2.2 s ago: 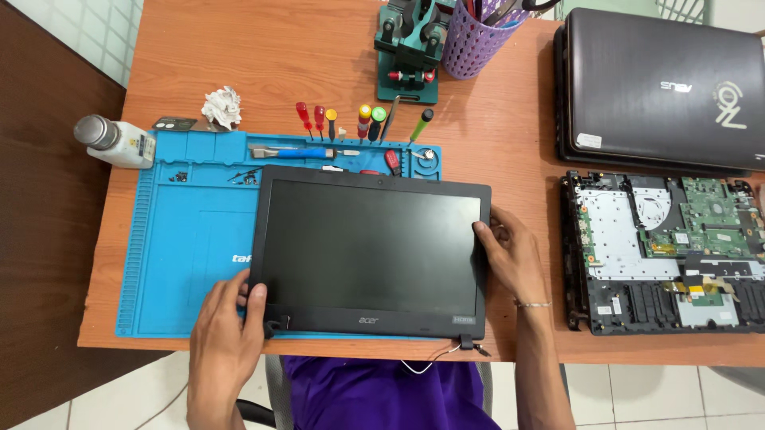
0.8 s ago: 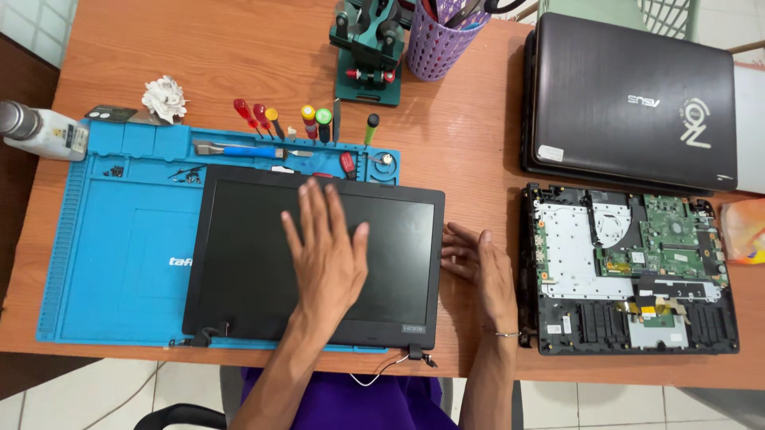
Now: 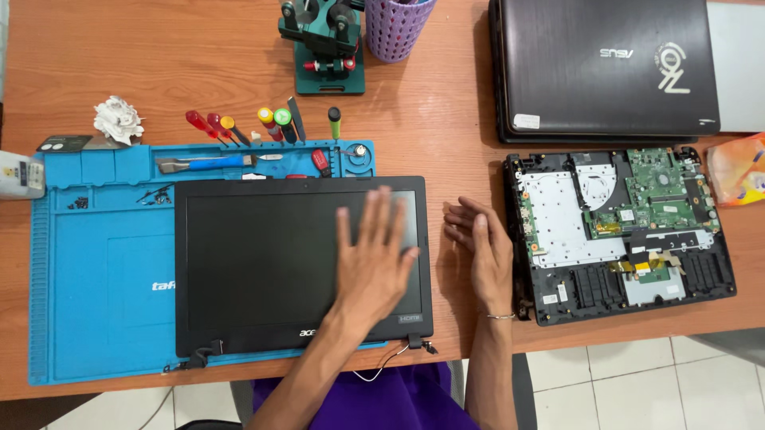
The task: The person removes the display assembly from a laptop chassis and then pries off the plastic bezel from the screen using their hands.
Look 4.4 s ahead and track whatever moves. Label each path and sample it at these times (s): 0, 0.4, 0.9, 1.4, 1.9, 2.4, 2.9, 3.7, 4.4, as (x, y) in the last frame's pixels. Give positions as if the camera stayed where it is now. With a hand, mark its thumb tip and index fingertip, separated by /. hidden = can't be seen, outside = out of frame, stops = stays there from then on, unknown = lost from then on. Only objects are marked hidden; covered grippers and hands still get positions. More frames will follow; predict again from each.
left hand: (417, 249)/(403, 203) (393, 286)/(385, 237) (406, 313)/(391, 256) (373, 322)/(349, 270) (359, 301)/(346, 253) (330, 293)/(295, 249) (312, 249)/(281, 206) (187, 244)/(168, 223) (200, 243)/(174, 215)
right hand: (482, 214)/(463, 199) (462, 217)/(454, 198) (447, 228)/(445, 201) (442, 234)/(447, 204) (435, 243)/(442, 205) (434, 246)/(442, 206) (433, 248)/(441, 207) (420, 237)/(430, 213) (420, 226)/(435, 198)

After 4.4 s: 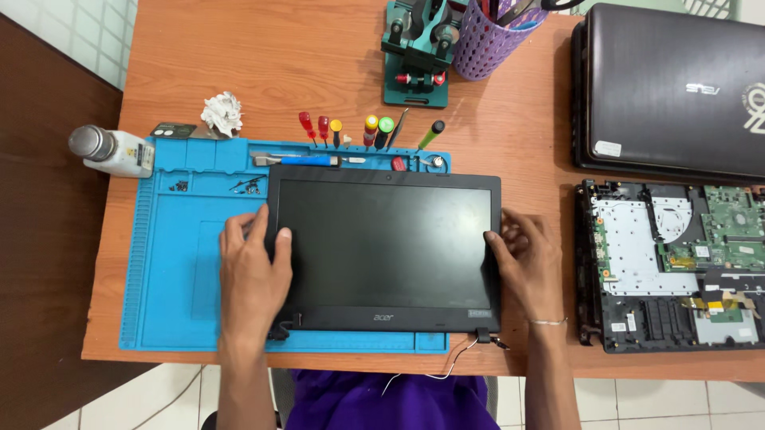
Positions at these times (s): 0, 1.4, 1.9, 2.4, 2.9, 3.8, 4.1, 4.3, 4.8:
left hand: (288, 233)/(267, 205) (382, 334)/(376, 301) stops
right hand: (487, 237)/(502, 211) (406, 345)/(420, 309) (405, 342)/(418, 309) (401, 340)/(415, 308) (398, 338)/(413, 306) (404, 335)/(407, 303) (396, 336)/(407, 302) (395, 336)/(406, 304) (389, 339)/(404, 307)

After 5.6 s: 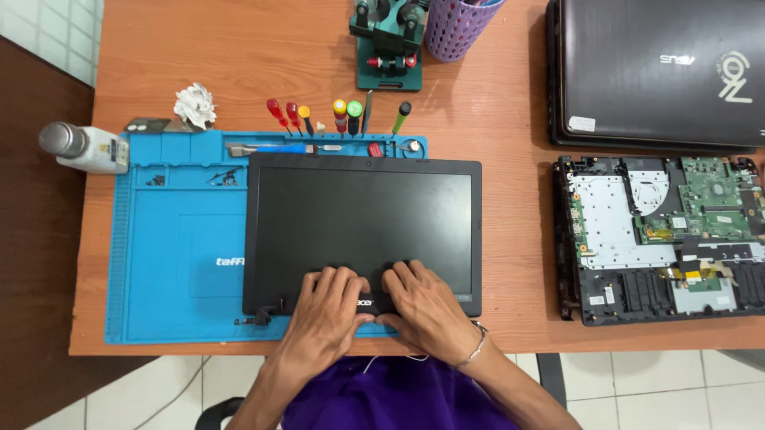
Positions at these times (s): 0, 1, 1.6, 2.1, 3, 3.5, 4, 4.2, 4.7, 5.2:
left hand: (372, 317)/(363, 289) (376, 311)/(362, 289) (375, 322)/(367, 290) (378, 311)/(365, 296) (353, 325)/(343, 293) (343, 321)/(326, 299) (328, 318)/(312, 298) (323, 323)/(305, 300) (316, 324)/(305, 300) (303, 324)/(302, 284)
right hand: (382, 322)/(392, 289) (385, 320)/(387, 288) (384, 321)/(388, 293) (391, 318)/(392, 294) (384, 323)/(392, 295) (356, 329)/(357, 295) (340, 334)/(339, 299) (338, 331)/(336, 296) (339, 334)/(339, 298) (311, 333)/(319, 297)

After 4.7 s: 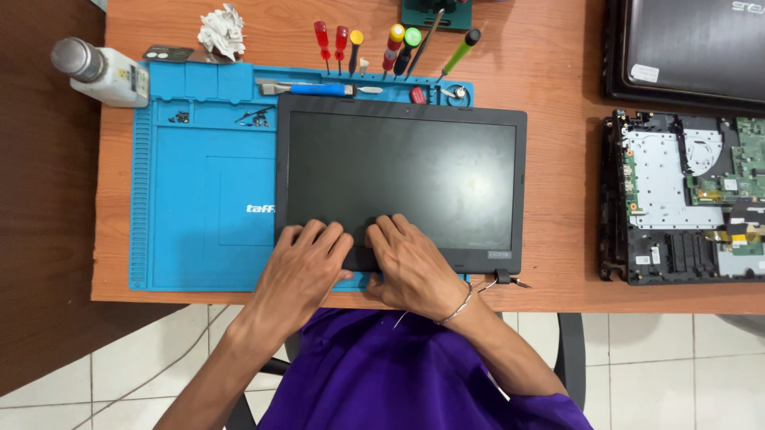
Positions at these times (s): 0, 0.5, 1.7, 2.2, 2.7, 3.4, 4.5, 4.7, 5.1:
black Acer laptop display assembly: (400, 185) (399, 190) (398, 188) (393, 189) (394, 188) (385, 190) stops
left hand: (350, 274)/(340, 249) (338, 273)/(339, 230) (336, 272)/(340, 227) (350, 276)/(339, 242) (365, 279)/(354, 241) (416, 275)/(408, 244) (451, 267)/(446, 244) stops
right hand: (374, 284)/(376, 247) (346, 283)/(356, 246) (350, 280)/(356, 242) (415, 279)/(419, 246) (427, 279)/(433, 248) (460, 278)/(468, 246) stops

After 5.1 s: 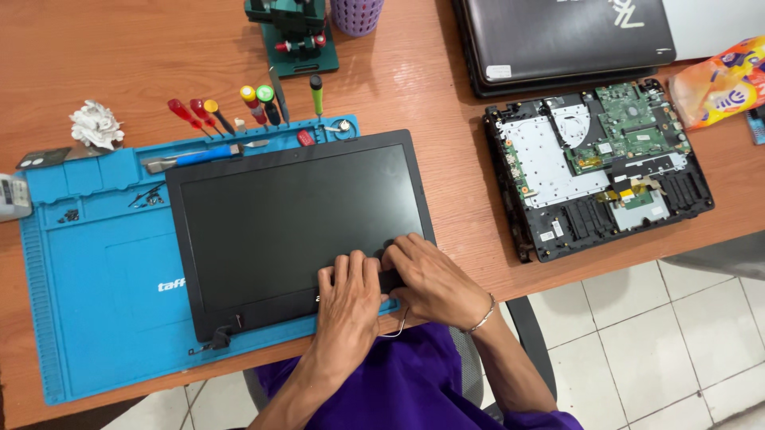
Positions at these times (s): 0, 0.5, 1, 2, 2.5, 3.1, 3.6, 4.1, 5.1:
left hand: (383, 291)/(377, 270) (383, 291)/(378, 266) (388, 291)/(381, 264) (395, 288)/(383, 262) (393, 288)/(388, 259) (402, 289)/(388, 262) (403, 290)/(389, 262) (414, 293)/(388, 265) (385, 277)/(374, 267)
right hand: (398, 296)/(392, 269) (401, 300)/(394, 267) (400, 291)/(399, 265) (415, 285)/(405, 259) (410, 291)/(410, 265) (407, 299)/(411, 261) (421, 282)/(415, 248) (417, 226)/(427, 202) (403, 183)/(419, 169)

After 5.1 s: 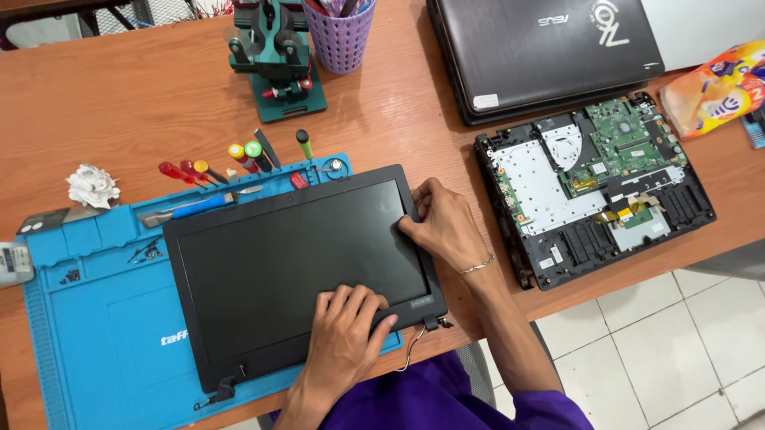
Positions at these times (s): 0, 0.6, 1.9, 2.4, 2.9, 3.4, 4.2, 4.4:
left hand: (394, 318)/(382, 308) (388, 303)/(379, 295) (373, 180)/(379, 167) (376, 183)/(385, 170) (358, 245)/(362, 217) (311, 361)/(308, 327) (247, 394)/(236, 365) (249, 397)/(238, 364)
right hand: (404, 219)/(419, 202) (397, 204)/(402, 165) (405, 203)/(414, 154) (404, 200)/(407, 167) (402, 199)/(408, 170) (399, 200)/(407, 167) (298, 379)/(278, 341) (294, 379)/(285, 345)

